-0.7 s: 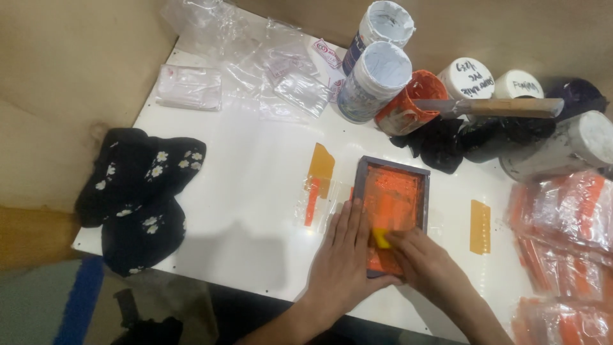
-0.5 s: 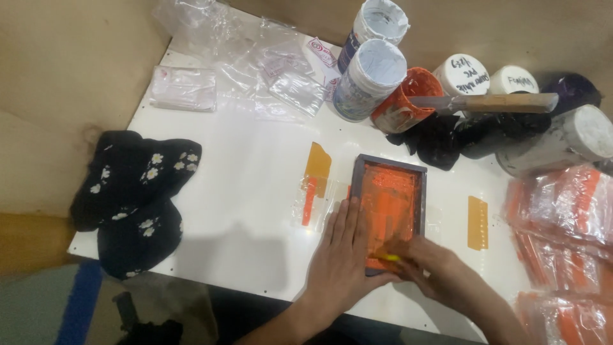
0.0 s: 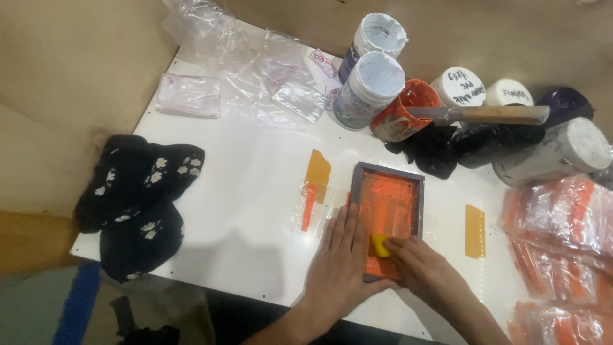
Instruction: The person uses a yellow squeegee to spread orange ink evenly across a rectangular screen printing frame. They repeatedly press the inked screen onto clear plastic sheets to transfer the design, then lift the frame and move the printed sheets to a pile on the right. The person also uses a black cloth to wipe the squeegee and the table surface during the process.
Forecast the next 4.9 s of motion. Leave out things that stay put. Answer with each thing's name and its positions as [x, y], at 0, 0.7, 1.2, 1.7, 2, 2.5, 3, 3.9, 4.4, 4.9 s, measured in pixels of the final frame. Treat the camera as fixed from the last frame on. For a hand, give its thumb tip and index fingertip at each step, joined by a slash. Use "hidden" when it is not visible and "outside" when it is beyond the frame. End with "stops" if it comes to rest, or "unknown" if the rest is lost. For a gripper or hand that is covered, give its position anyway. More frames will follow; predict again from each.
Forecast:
yellow squeegee: [380, 245] [403, 181] [407, 180] [493, 218] [473, 220] [423, 193] [418, 193] [420, 200] [397, 214] [406, 245]
screen printing frame with orange ink: [385, 225] [389, 227] [389, 225] [464, 258] [446, 261] [406, 238] stops
clear plastic sheet with orange stripes: [325, 206] [325, 206] [340, 211] stops
left hand: [399, 285]/[361, 214] [390, 270]/[356, 209] [337, 246]/[339, 212] [323, 239]/[323, 213] [359, 259]/[358, 233] [383, 300]/[375, 249] [383, 298]/[376, 246] [412, 297]/[386, 227] stops
right hand: [390, 267]/[386, 244] [421, 206]/[433, 178] [421, 244]/[424, 232] [493, 287]/[499, 278] [478, 289]/[484, 278] [435, 259]/[440, 247] [433, 257]/[438, 245] [426, 209]/[425, 194] [414, 237]/[406, 212] [421, 263]/[411, 241]

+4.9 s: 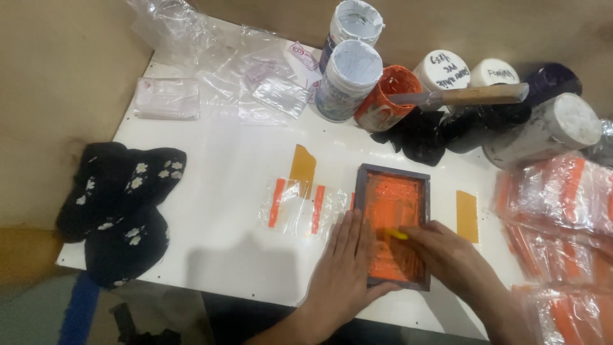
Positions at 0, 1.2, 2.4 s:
yellow squeegee: [396, 234] [389, 252] [400, 242]
right hand: [410, 251]/[399, 230] [402, 277]/[394, 248] [412, 267]/[406, 240]

